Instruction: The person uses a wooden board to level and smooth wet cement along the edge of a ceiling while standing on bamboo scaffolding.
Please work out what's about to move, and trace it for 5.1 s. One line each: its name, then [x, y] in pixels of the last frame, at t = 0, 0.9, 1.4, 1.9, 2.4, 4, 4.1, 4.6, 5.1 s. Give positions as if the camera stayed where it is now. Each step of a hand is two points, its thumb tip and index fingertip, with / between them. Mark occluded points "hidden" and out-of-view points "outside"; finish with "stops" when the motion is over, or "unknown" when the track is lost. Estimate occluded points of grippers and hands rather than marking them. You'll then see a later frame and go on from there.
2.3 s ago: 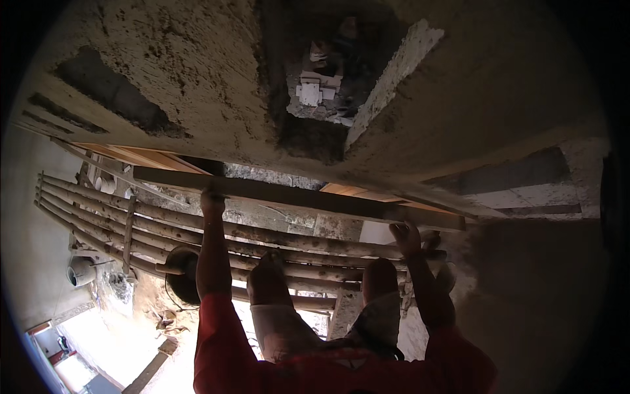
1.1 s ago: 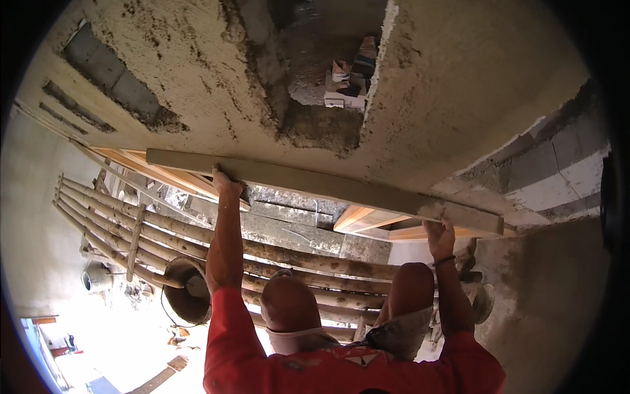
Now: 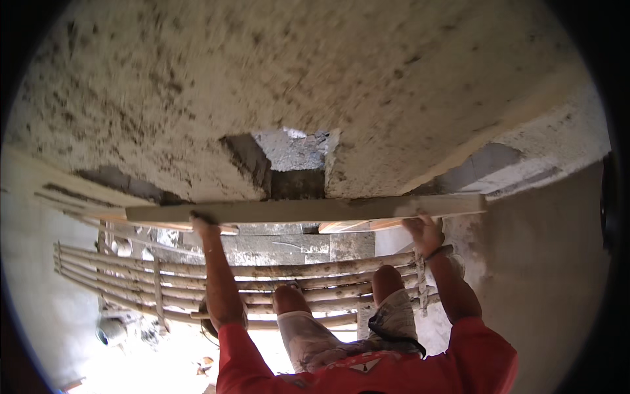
long wooden screed board: [310, 210] [301, 207] [343, 183] [395, 144] [345, 325] hidden hidden hidden hidden
left hand: [191, 210]/[197, 202] [141, 211]/[149, 202] [129, 190]/[142, 176] [106, 173]/[129, 152] [120, 312]/[125, 299] unknown
right hand: [420, 214]/[415, 210] [407, 207]/[404, 202] [495, 188]/[489, 183] [562, 163]/[557, 158] [547, 264]/[542, 259] [189, 388]/[198, 386] [194, 368]/[202, 364] [273, 283]/[283, 288] [247, 309]/[254, 309]

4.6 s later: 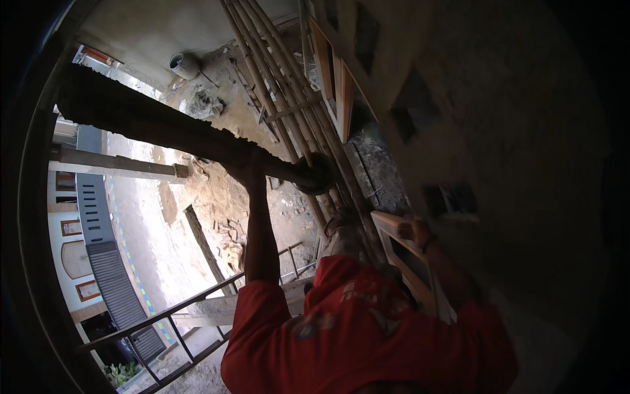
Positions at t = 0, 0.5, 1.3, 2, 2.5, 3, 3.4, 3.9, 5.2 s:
long wooden screed board: [212, 144] [218, 136] [206, 139] [200, 191] [214, 192] [238, 198] [250, 162] [286, 199] [382, 198]
left hand: [254, 149]/[232, 141] [267, 154]/[249, 138] [265, 168]/[256, 149] [248, 185]/[243, 174] [245, 174]/[232, 166] [252, 164]/[239, 158] [249, 159]/[245, 155] [268, 180]/[234, 152] [346, 114]/[352, 116]
right hand: [407, 215]/[402, 220] [399, 209]/[395, 211] [270, 148]/[250, 98] [289, 185]/[285, 167] [293, 192]/[286, 174] [311, 178]/[313, 169] [341, 196]/[344, 198] [376, 222]/[378, 220] [410, 309]/[411, 301]

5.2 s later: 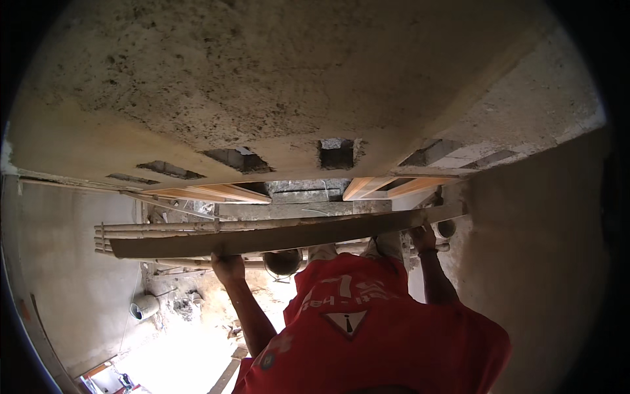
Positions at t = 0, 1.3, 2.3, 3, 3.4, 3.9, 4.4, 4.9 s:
long wooden screed board: [300, 234] [284, 166] [270, 146] [324, 137] [320, 133] [313, 141] [343, 107] [371, 77]
left hand: [215, 248]/[218, 245] [168, 172]/[173, 167] [180, 155]/[187, 150] [166, 156]/[173, 151] [169, 152]/[176, 145] [145, 159]/[151, 154] [149, 136]/[158, 128] [171, 110]/[183, 95]
right hand: [425, 222]/[419, 217] [360, 166]/[362, 166] [412, 149]/[417, 142] [432, 136]/[434, 135] [445, 136]/[444, 136] [387, 133]/[389, 135] [478, 116]/[473, 114] [537, 118]/[530, 109]

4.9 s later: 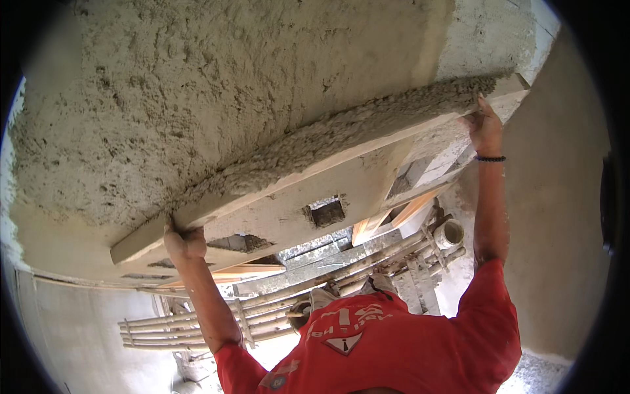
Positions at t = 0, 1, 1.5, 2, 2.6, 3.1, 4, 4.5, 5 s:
long wooden screed board: [315, 150] [297, 309] [280, 363] [311, 390] outside outside [300, 393] outside outside
pointed trowel with wooden handle: [297, 315] [297, 315] [297, 315] [297, 315] [297, 315] [299, 317] [314, 313] [296, 321] [275, 387]
left hand: [168, 219]/[174, 204] [200, 356]/[200, 347] outside outside outside outside outside outside outside
right hand: [480, 99]/[472, 93] [382, 261]/[376, 261] [314, 315]/[310, 316] [302, 328]/[303, 333] [313, 348]/[318, 352] [296, 317]/[285, 315] [312, 310]/[312, 309] [301, 314]/[303, 316] [309, 383]/[283, 388]

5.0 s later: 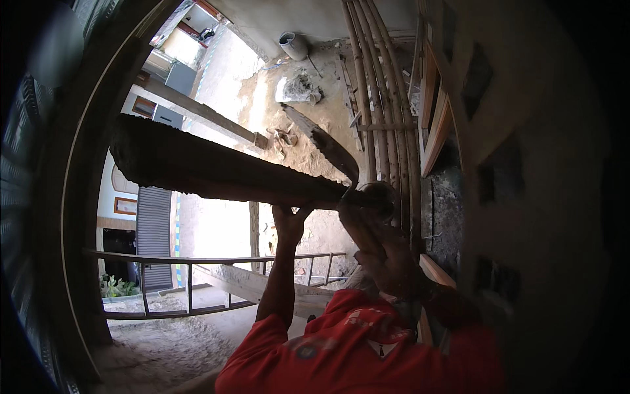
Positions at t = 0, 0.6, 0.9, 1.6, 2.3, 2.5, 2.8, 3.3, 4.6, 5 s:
long wooden screed board: [256, 179] [271, 222] [278, 213] [299, 195] [293, 183] [281, 174] [276, 168] [247, 151] [265, 221] [263, 211]
pointed trowel with wooden handle: [348, 175] [333, 218] [339, 210] [378, 203] [375, 197] [350, 184] [339, 194] [344, 151] [353, 201] [400, 217]
left hand: [312, 204]/[303, 192] [297, 227]/[284, 215] [282, 219]/[271, 210] [275, 209]/[264, 193] [284, 192]/[271, 180] [294, 180]/[285, 172] [305, 176]/[286, 165] [310, 176]/[296, 164] [328, 214]/[318, 206] [322, 209]/[312, 200]
right hand: [364, 252]/[367, 215] [344, 261]/[342, 234] [349, 242]/[348, 220] [378, 215]/[380, 205] [380, 207]/[381, 196] [362, 217]/[359, 194] [352, 230]/[348, 205] [358, 203]/[360, 176] [386, 192]/[378, 203] [429, 223]/[422, 221]

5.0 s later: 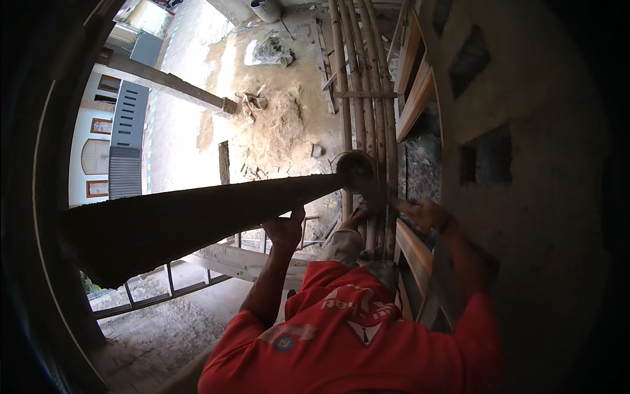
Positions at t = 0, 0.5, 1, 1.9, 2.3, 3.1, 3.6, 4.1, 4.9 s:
long wooden screed board: [236, 209] [245, 229] [241, 189] [232, 121] [227, 163] [283, 262] [342, 224] [448, 217] [487, 225]
pointed trowel with wooden handle: [379, 197] [334, 201] [372, 165] [361, 170] [376, 177] [374, 169] [374, 169] hidden hidden
left hand: [300, 202]/[289, 193] [301, 219]/[297, 211] [278, 189]/[270, 187] [276, 148]/[259, 125] [178, 171]/[209, 138] [91, 295]/[118, 224] outside [493, 107]/[523, 119] [476, 26]/[484, 41]
right hand: [411, 210]/[403, 205] [381, 236]/[367, 211] [386, 189]/[387, 175] [403, 242]/[403, 205] [393, 200]/[395, 189] [396, 216]/[394, 216] [419, 272]/[408, 264] [414, 331]/[416, 323] [457, 322]/[461, 315]

